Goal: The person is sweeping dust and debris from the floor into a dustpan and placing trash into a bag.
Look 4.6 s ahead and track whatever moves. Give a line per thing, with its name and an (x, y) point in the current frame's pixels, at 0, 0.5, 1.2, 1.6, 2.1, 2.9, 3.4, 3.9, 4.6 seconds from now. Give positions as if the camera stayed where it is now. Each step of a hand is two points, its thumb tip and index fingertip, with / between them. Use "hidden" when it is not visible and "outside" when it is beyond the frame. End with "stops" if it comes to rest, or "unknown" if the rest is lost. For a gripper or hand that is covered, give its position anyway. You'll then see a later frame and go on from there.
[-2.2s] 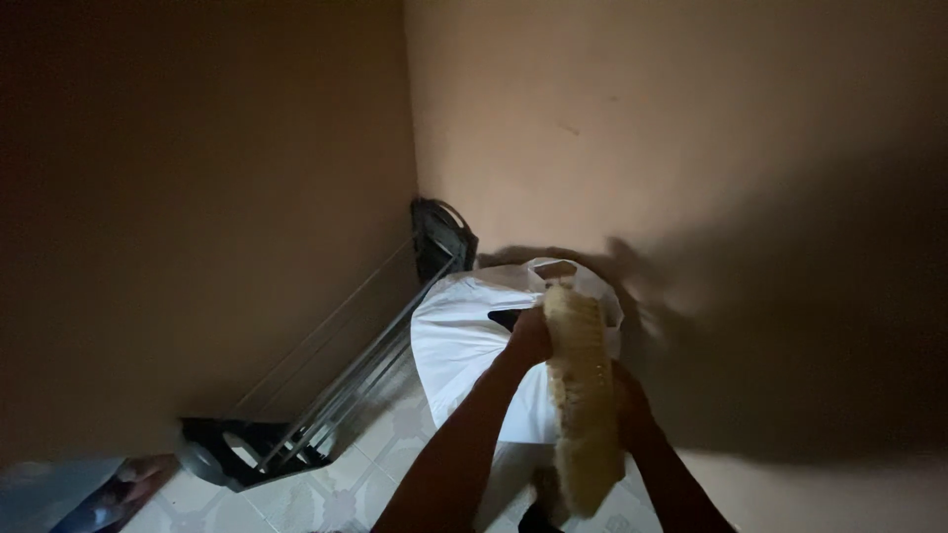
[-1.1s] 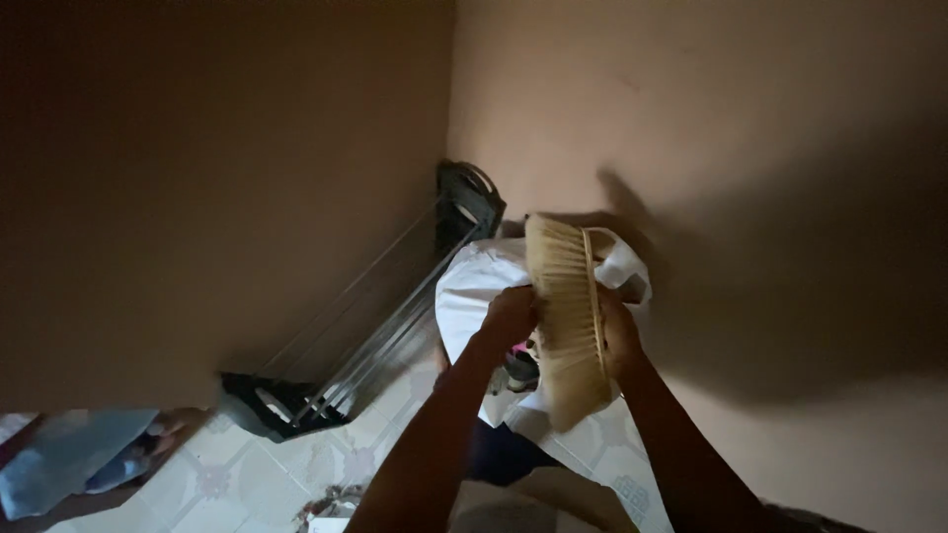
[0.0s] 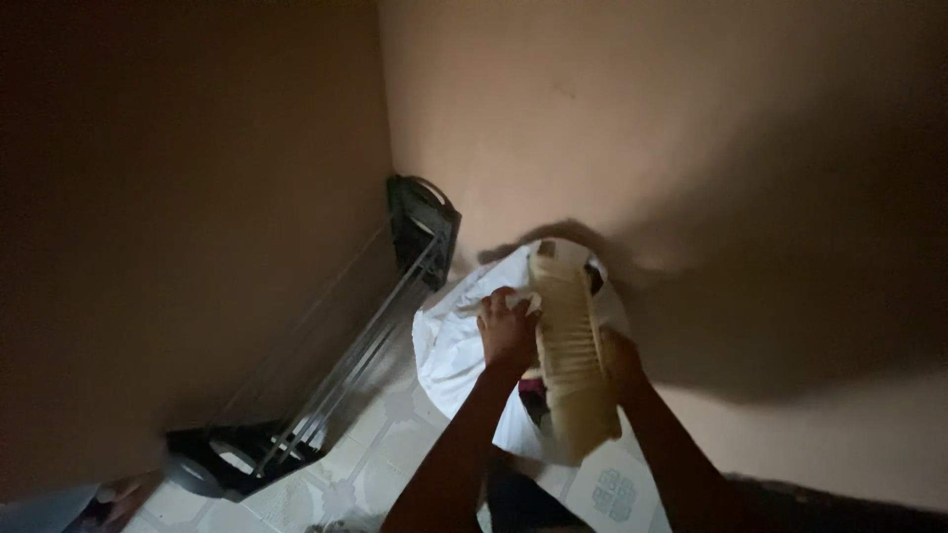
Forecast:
cream broom head: (573, 355) (597, 395) (610, 371) (604, 354) (608, 387) (618, 416) (595, 383) (617, 380) (608, 352)
large white bag: (496, 348) (503, 346) (530, 351) (523, 341) (519, 351) (515, 373) (521, 362) (535, 351) (511, 332)
left hand: (540, 318)/(534, 309) (566, 261)/(571, 268) (558, 265)/(550, 276) (557, 262)/(544, 270) (544, 288)/(537, 288) (553, 270)/(556, 271) (531, 274)/(523, 273) (556, 354)/(541, 320) (538, 334)/(530, 316)
right hand: (579, 352)/(585, 332) (586, 350)/(588, 335) (647, 393)/(646, 378) (634, 428)/(633, 413) (582, 404)/(582, 392) (644, 382)/(637, 377) (620, 350)/(623, 344) (629, 379)/(630, 358) (617, 356)/(622, 337)

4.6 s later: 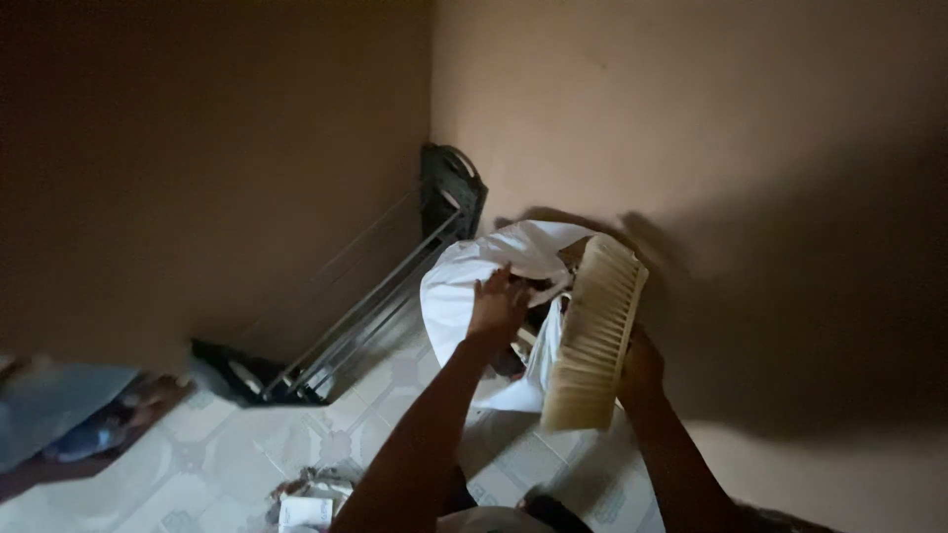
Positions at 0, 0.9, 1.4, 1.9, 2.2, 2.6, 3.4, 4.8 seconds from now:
cream broom head: (595, 335) (518, 465) outside (527, 466) (530, 438) (479, 417) (378, 488) outside
large white bag: (511, 311) (492, 289) stops
left hand: (529, 299)/(526, 281) (503, 464)/(475, 431) outside/(416, 520) (447, 489)/(440, 474) (446, 449)/(441, 435) (430, 457)/(425, 445) (362, 528)/(354, 517) outside
right hand: (603, 340)/(614, 324) (544, 451)/(535, 429) outside/(487, 506) (532, 490)/(533, 465) (533, 455)/(532, 435) (489, 440)/(487, 416) (404, 514)/(391, 485) outside

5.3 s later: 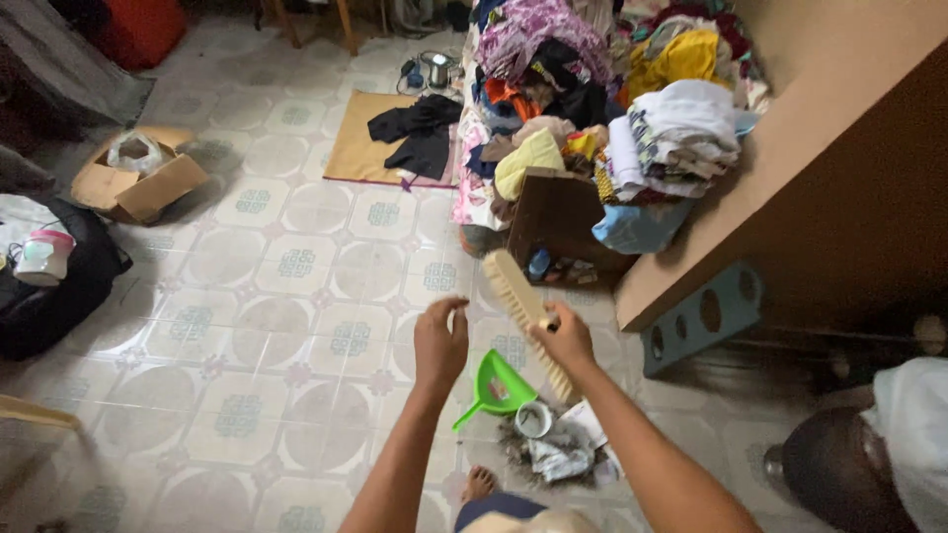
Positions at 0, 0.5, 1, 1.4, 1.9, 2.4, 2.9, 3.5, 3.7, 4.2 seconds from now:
cream broom head: (529, 318) (516, 314) (504, 521) outside outside (602, 488) (590, 498) (576, 497) stops
white plastic cup: (533, 420) (533, 420) (533, 420) (533, 420) (533, 420) (533, 420) (512, 439) (551, 399) stops
silvery white packet with pink spot: (560, 460) (560, 460) (560, 460) (560, 460) (560, 460) (560, 460) (560, 460) (560, 460) (549, 468) (544, 474)
left hand: (458, 309)/(462, 301) (423, 259)/(427, 253) (478, 355)/(487, 350) (503, 418)/(511, 413) (524, 411)/(527, 405) (538, 417)/(543, 414) (512, 429)/(520, 431) (537, 378)/(536, 376) (532, 378)/(525, 375) (533, 447)/(530, 440)
right hand: (530, 329)/(545, 307) (531, 334)/(550, 335) outside outside outside (578, 507)/(588, 524) (575, 508)/(588, 525) (552, 484)/(569, 488) (549, 489)/(565, 495) (549, 498)/(550, 500)

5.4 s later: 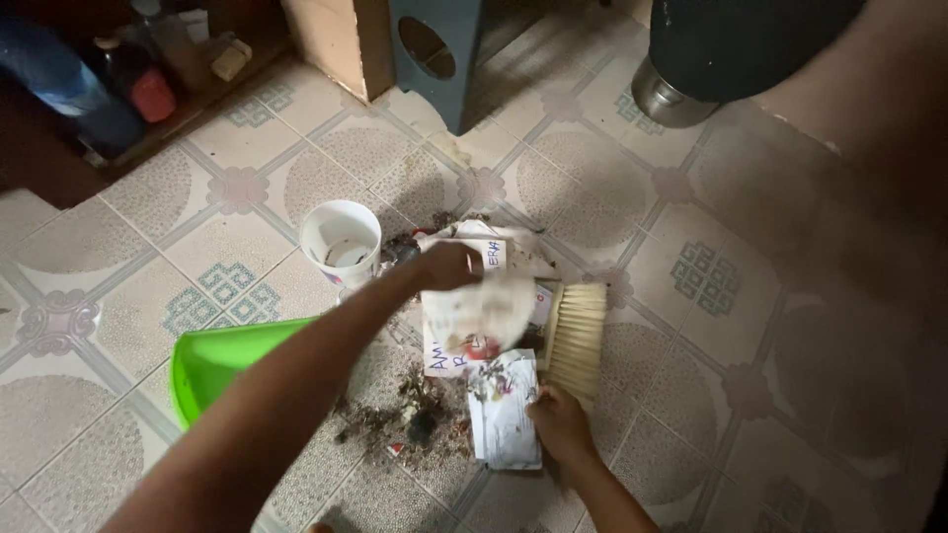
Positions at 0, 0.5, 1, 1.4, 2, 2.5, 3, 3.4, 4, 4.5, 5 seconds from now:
stained yellowish plastic piece with red ring: (481, 314) (463, 254) (465, 273) (443, 272) (240, 202) (237, 209) stops
white paper with blue handwriting: (458, 303) (458, 303) (458, 303) (458, 303) (458, 303) (453, 305) (478, 299) (456, 328) (443, 394) (486, 371) (514, 387)
silvery white packet with pink spot: (504, 410) (484, 413) stops
left hand: (481, 280)/(478, 274) (436, 248)/(443, 227) (430, 242)/(434, 241) (418, 252)/(425, 250) (267, 206)/(249, 197) (434, 284)/(440, 279) (408, 252)/(410, 253) (373, 213)/(410, 251) (465, 324)/(478, 303) (503, 342)/(495, 325) (509, 356)/(501, 342)
right hand: (530, 410)/(531, 406) (507, 400)/(514, 389) (505, 280)/(518, 247) (473, 322)/(462, 304) (508, 335)/(522, 315) (506, 328)/(530, 308) (532, 320)/(535, 309) (531, 332)/(531, 323) (510, 323)/(512, 331) (528, 339)/(528, 309) (542, 363)/(540, 345)

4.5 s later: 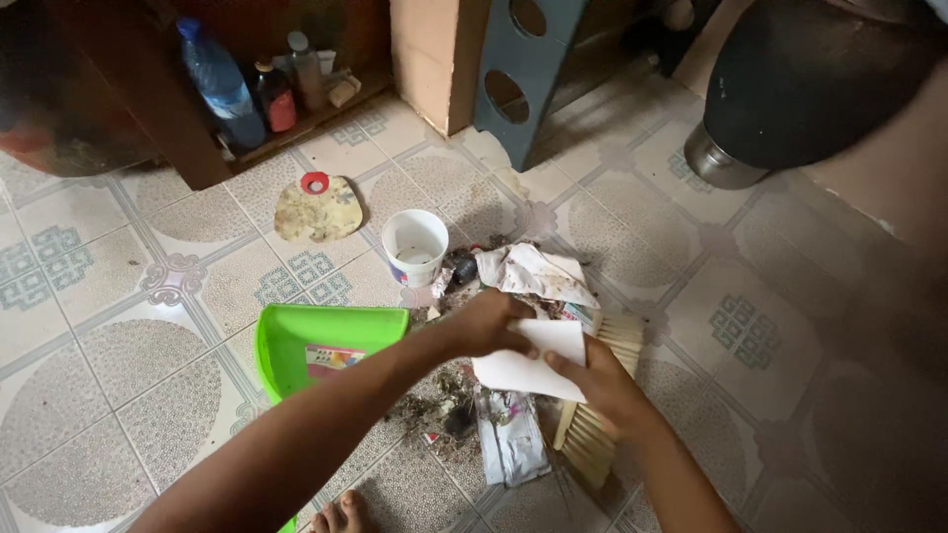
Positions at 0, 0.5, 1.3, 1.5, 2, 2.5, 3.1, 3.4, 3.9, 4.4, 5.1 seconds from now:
green dustpan: (326, 352) (326, 352) (326, 352) (326, 352) (326, 352) (326, 352) (326, 352) (326, 352) (350, 338) (366, 326) (347, 316)
white plastic cup: (415, 246) (415, 246) (415, 246) (415, 246) (409, 237) (395, 192) (366, 188) stops
white paper with blue handwriting: (533, 358) (551, 380) (537, 282) (501, 223) (404, 213) (384, 175) (362, 170) stops
silvery white packet with pink spot: (512, 438) (512, 438) (512, 438) (512, 438) (512, 438) (512, 438) (512, 438) (512, 438) (512, 438) (512, 438) (448, 446)
crumpled white paper: (539, 274) (539, 274) (539, 274) (539, 274) (539, 274) (539, 274) (520, 234) (561, 254) (538, 304) (562, 297) (531, 307)
left hand: (536, 351)/(529, 337) (541, 365)/(533, 353) (521, 312)/(521, 287) (490, 238)/(496, 237) (398, 259)/(375, 217) (370, 203)/(361, 207) (385, 260)/(362, 269) (371, 398)/(316, 385) (296, 407)/(271, 397) (273, 356)/(275, 334) (330, 267)/(329, 253)
right hand: (561, 350)/(562, 325) (570, 378)/(567, 363) (550, 299)/(557, 283) (532, 259)/(532, 243) (525, 345)/(531, 337) (521, 330)/(524, 325) (541, 278)/(533, 273) (565, 276)/(564, 265) (543, 297)/(554, 273) (572, 312)/(580, 290) (466, 423)/(493, 393)

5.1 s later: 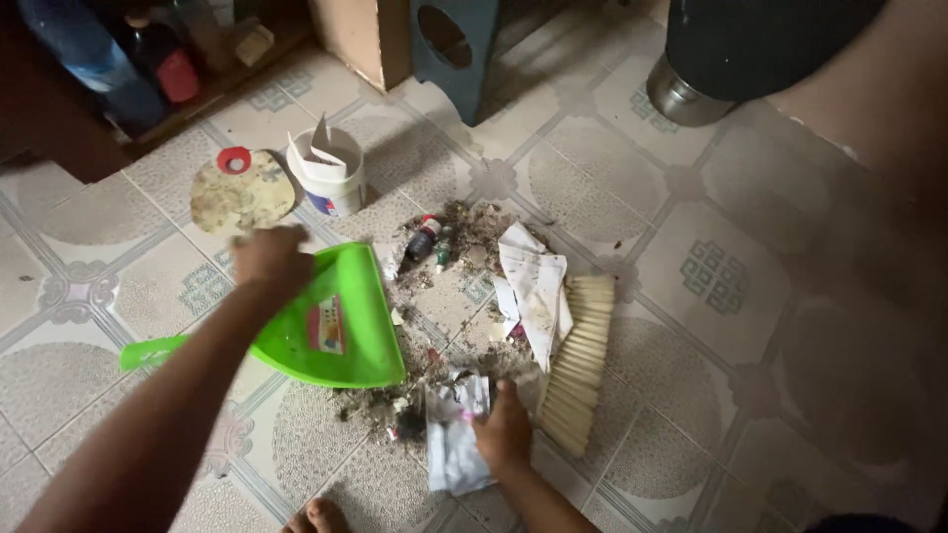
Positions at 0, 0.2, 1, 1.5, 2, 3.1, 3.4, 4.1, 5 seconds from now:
silvery white packet with pink spot: (458, 434) (497, 389) (599, 324) (576, 344) (616, 291) outside outside outside outside
small dark bottle with white cap: (422, 240) (422, 240) (457, 231) (462, 250) (572, 204) outside hidden hidden hidden
left hand: (313, 263)/(311, 247) (400, 254)/(401, 237) (454, 252)/(436, 248) (458, 281)/(445, 245) (536, 239)/(512, 212) outside outside outside outside
right hand: (476, 415)/(502, 381) (510, 374)/(519, 368) (616, 310)/(626, 299) (593, 331)/(605, 318) (647, 289)/(648, 284) outside outside outside outside

